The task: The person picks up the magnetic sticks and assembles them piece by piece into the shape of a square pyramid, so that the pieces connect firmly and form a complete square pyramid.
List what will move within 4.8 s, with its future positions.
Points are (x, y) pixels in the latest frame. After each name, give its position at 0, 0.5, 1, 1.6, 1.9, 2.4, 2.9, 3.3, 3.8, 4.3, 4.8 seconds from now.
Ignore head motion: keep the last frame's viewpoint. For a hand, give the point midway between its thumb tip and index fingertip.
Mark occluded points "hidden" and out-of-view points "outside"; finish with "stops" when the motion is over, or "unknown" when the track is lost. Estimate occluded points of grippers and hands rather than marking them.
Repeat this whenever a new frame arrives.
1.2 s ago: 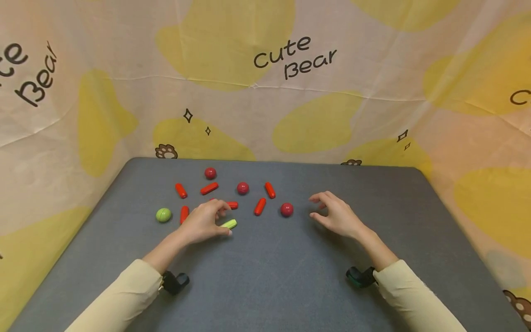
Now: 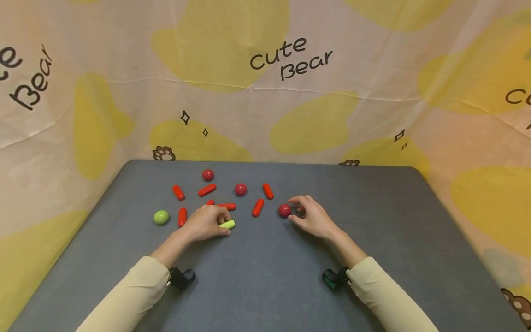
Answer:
light green magnetic stick: (227, 225) (232, 223) (243, 226) (256, 225) (263, 224) (271, 220) (278, 219) stops
red magnetic ball: (285, 210) (285, 211) (285, 210) (289, 212) (293, 215) (295, 219) stops
left hand: (227, 229) (233, 225) (245, 228) (258, 228) (266, 226) (272, 222) (278, 221) (280, 220) (283, 219) (273, 216) (228, 212)
right hand: (286, 210) (279, 209) (277, 210) (282, 213) (287, 215) (291, 219) stops

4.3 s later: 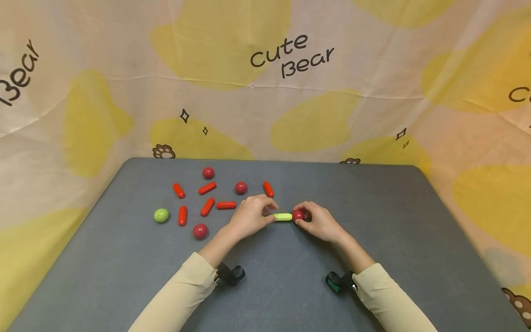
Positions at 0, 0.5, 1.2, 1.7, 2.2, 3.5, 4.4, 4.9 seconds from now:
red magnetic ball: (200, 231) (200, 231) (200, 231) (200, 232) (209, 232) (252, 226) (260, 225) (264, 225)
left hand: (273, 214) (228, 210) (203, 227) (202, 234) (211, 233) (252, 226) (261, 226) (265, 226)
right hand: (292, 217) (291, 218) (292, 218) (292, 218) (292, 218) (290, 223) (287, 226) (282, 224)

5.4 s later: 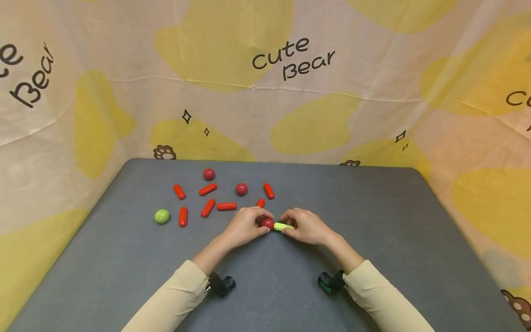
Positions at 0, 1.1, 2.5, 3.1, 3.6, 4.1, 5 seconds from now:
light green magnetic stick: (283, 227) (291, 225) (297, 224) (297, 224) (296, 225) stops
red magnetic ball: (267, 223) (282, 214) (293, 210) stops
red magnetic stick: hidden (260, 206) (260, 206) (264, 209) (271, 210) (280, 212) (279, 212)
left hand: (268, 224) (259, 208) (256, 207) (260, 208) (268, 208) (275, 209) (275, 210)
right hand: (279, 227) (286, 226) (293, 224) (293, 224) (293, 225) (292, 225) (289, 212)

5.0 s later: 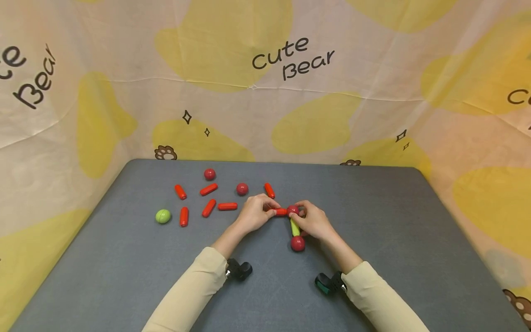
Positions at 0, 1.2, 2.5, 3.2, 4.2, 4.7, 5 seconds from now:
red magnetic ball: (242, 189) hidden (242, 187) (243, 185) (255, 202) (260, 212) (260, 213)
left hand: (275, 210) (261, 195) (243, 186) (245, 184) (256, 202) (261, 212) (261, 213)

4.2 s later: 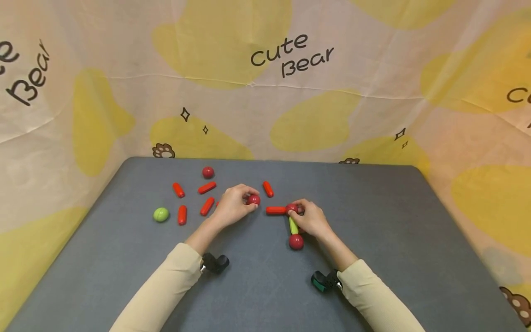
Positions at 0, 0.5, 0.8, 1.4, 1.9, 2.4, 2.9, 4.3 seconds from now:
light green magnetic stick: (294, 226) (294, 226) (294, 226) (295, 230) (292, 232) (289, 234) (286, 237) (279, 232)
red magnetic ball: (296, 242) (296, 242) (296, 242) (295, 247) (285, 248) (280, 247) (272, 245) (261, 234)
red magnetic ball: (291, 209) (291, 209) (291, 210) (296, 213) (299, 217) (299, 220) (299, 230) (295, 234)
red magnetic stick: (275, 210) (275, 210) (275, 212) (280, 214) (283, 212) (284, 212) (286, 214) (293, 216)
red magnetic ball: (254, 200) (259, 210) (259, 212) (264, 212) (269, 205) (271, 204) (278, 205) (291, 203)
left hand: (254, 200) (259, 210) (260, 211) (260, 210) (278, 238) (282, 246) (273, 246) (265, 222)
right hand: (288, 210) (288, 210) (287, 210) (291, 215) (295, 220) (295, 215) (287, 217) (290, 218)

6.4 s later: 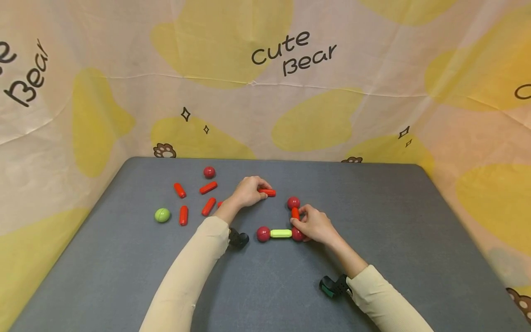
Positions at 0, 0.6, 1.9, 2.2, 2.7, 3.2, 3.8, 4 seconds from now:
red magnetic stick: (267, 192) (273, 199) (279, 203) stops
left hand: (266, 192) (272, 199) (278, 204) (278, 204) (278, 203) (266, 198) (220, 194) (198, 193)
right hand: (292, 219) (292, 219) (295, 208) (292, 204) stops

